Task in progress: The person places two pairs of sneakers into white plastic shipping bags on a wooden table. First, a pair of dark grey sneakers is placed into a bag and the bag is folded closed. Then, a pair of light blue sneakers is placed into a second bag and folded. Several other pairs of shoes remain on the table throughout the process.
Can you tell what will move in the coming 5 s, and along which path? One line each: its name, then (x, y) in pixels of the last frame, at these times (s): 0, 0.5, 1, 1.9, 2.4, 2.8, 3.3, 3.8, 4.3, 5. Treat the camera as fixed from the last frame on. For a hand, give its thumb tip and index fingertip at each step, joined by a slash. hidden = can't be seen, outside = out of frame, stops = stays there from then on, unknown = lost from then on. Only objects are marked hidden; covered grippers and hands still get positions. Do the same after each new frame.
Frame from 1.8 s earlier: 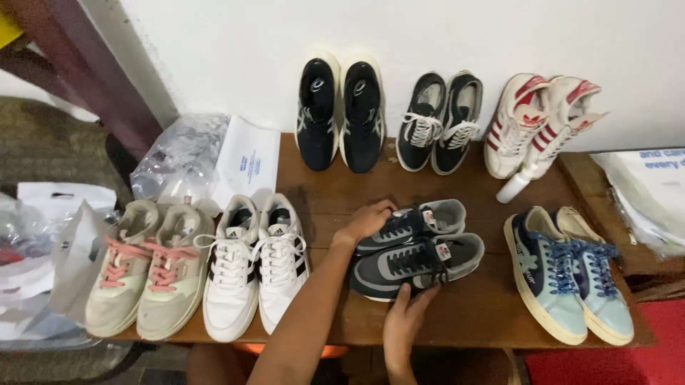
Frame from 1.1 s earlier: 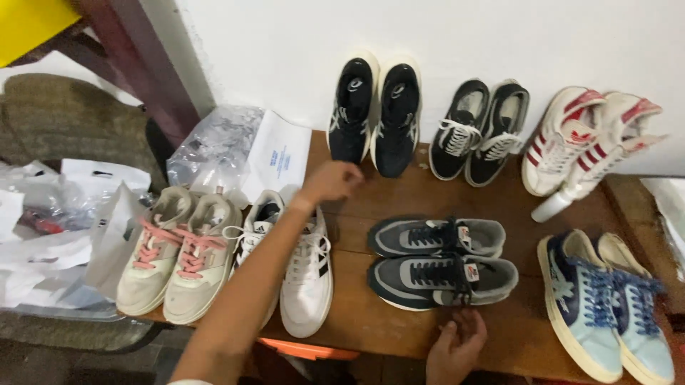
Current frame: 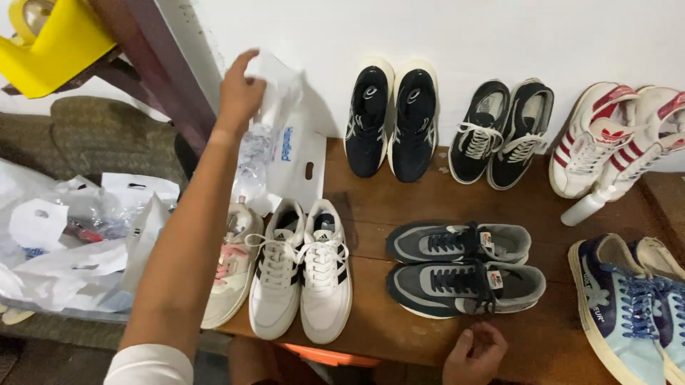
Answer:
pair of dark grey sneakers: (463, 269) (463, 269) (463, 269) (463, 269) (463, 269) (463, 269) (463, 269) (463, 269) (458, 267) (508, 274)
white plastic bag with blue lettering: (287, 139) (269, 98) (160, 199) (293, 256) (288, 265) (283, 257) (294, 262) (288, 260) (286, 263) (294, 265)
left hand: (256, 81)/(259, 50) outside (84, 32)/(94, 31) (254, 237)/(244, 215) (380, 276)/(375, 243) (338, 234)/(344, 224) (360, 254)/(366, 235) (351, 241)/(353, 235) (360, 247)/(365, 244) (383, 245)/(393, 236)
right hand: (470, 332)/(486, 327) (372, 257)/(360, 244) (322, 286)/(318, 270) (391, 223)/(398, 232) (389, 229)/(401, 242) (395, 247)/(405, 230) (376, 288)/(373, 291) (380, 291)/(363, 278) (506, 273)/(495, 258) (567, 268)/(551, 257)

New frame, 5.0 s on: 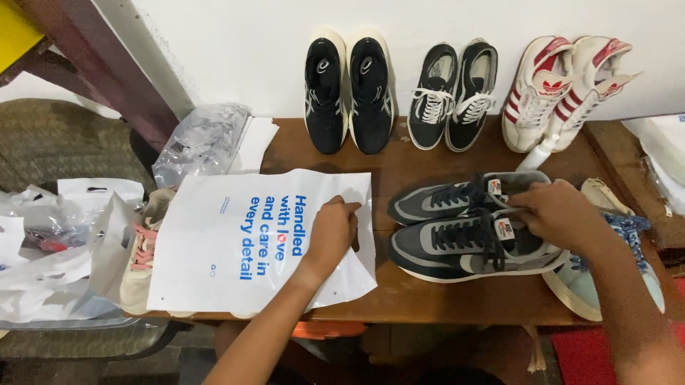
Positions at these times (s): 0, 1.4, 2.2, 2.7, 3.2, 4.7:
pair of dark grey sneakers: (471, 228) (430, 257) (435, 281) (438, 282) (435, 283) (422, 266)
white plastic bag with blue lettering: (260, 240) (292, 232) (374, 210) (374, 213) (374, 214) (361, 203)
left hand: (351, 214)/(360, 205) (399, 216)/(407, 208) (371, 280)/(353, 261) (378, 296)/(350, 272) (378, 299)/(369, 276) (469, 214)/(461, 222)
right hand: (520, 214)/(507, 205) (459, 258)/(455, 258) (458, 293)/(457, 284) (453, 296)/(468, 282) (451, 280)/(455, 289) (431, 264)/(432, 262)

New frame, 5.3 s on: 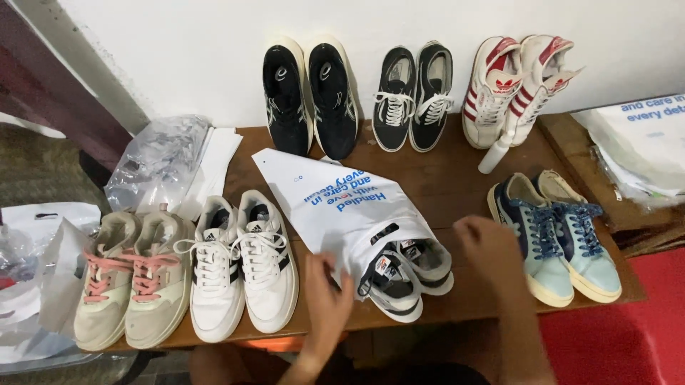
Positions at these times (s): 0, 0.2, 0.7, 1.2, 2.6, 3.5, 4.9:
pair of dark grey sneakers: (402, 269) (402, 269) (402, 274) (406, 248) hidden hidden hidden
white plastic bag with blue lettering: (340, 209) (341, 210) (337, 212) (336, 210) (382, 229) (377, 264) (378, 253)
left hand: (345, 269)/(340, 266) (359, 296)/(344, 286) (352, 297)/(354, 287) (354, 270)/(343, 273) (435, 357)/(424, 343) (343, 318)/(338, 306) (314, 261)/(303, 225)
right hand: (457, 226)/(455, 227) (437, 248)/(423, 221) (434, 241)/(424, 229) (453, 211)/(444, 214) (494, 229)/(481, 228) (432, 304)/(421, 291) (458, 273)/(457, 255)

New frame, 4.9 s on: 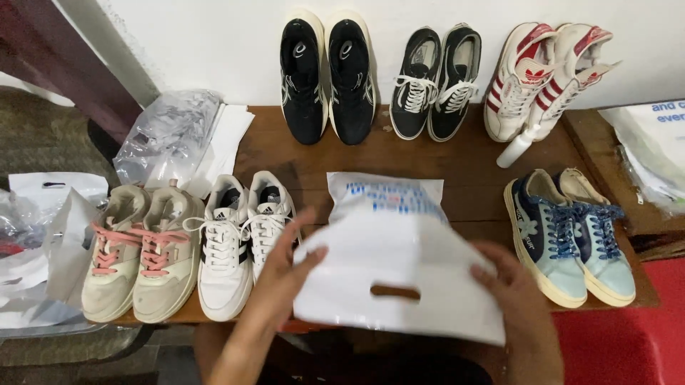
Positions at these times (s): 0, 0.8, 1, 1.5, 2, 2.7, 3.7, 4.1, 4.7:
white plastic bag with blue lettering: (391, 244) (419, 178) (420, 215) (402, 263) (397, 267) (402, 243) (416, 248) (405, 248) (406, 240)
left hand: (325, 248)/(315, 211) (329, 137)/(338, 125) (338, 189)/(349, 179) (316, 287)/(324, 294) (260, 326)/(272, 317) (316, 357)/(324, 350) (334, 186)/(331, 187) (364, 160)/(360, 162) (349, 161)/(345, 162)
right hand: (471, 269)/(470, 250) (533, 130)/(531, 115) (519, 220)/(514, 201) (500, 329)/(463, 305) (344, 280)/(325, 254) (324, 214)/(322, 213) (429, 168)/(437, 168) (460, 174)/(463, 176) (461, 159)/(462, 163)

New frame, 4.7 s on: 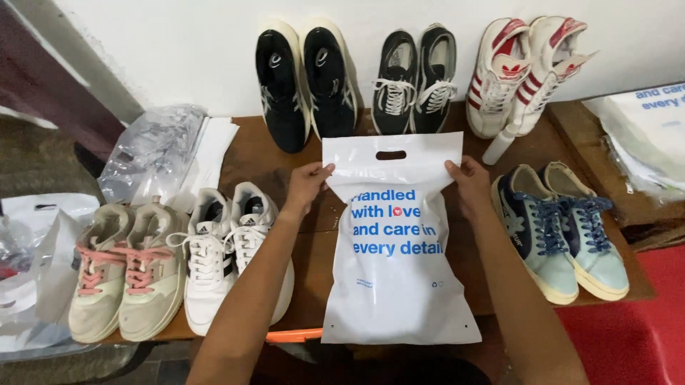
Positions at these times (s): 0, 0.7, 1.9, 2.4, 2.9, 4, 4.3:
left hand: (334, 165)/(331, 167) (331, 162)/(327, 164) (338, 160)/(336, 163) (335, 160)/(335, 162) (335, 158)/(334, 159) (324, 156)/(330, 169) (347, 172)/(337, 174)
right hand: (445, 158)/(448, 161) (441, 158)/(448, 159) (342, 165)/(322, 136) (378, 162)/(366, 139) (428, 164)/(421, 137) (425, 156)/(429, 168) (411, 182)/(420, 180)

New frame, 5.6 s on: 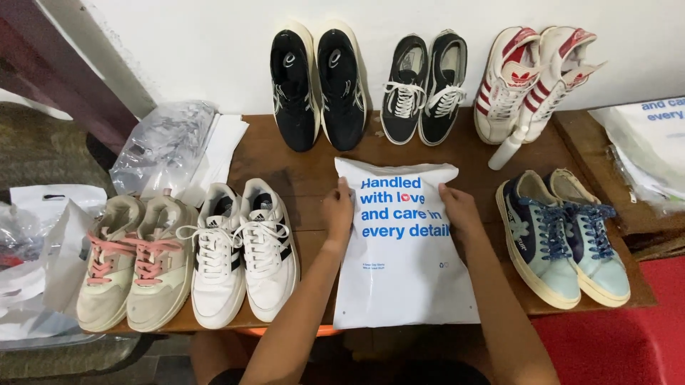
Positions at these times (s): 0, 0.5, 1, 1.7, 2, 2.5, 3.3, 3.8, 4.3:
left hand: (344, 179)/(354, 196) (349, 181)/(353, 192) (343, 187)/(348, 199) (349, 183)/(355, 193) (351, 189)/(343, 183) (357, 207)/(344, 193) (374, 256)/(356, 223) (372, 261)/(353, 223) (378, 265)/(359, 227)
right hand: (432, 184)/(436, 192) (432, 191)/(435, 195) (438, 189)/(436, 195) (443, 185)/(445, 190) (460, 183)/(460, 186) (455, 192)/(460, 194) (439, 258)/(442, 237) (534, 218)/(543, 201) (551, 188)/(573, 193)

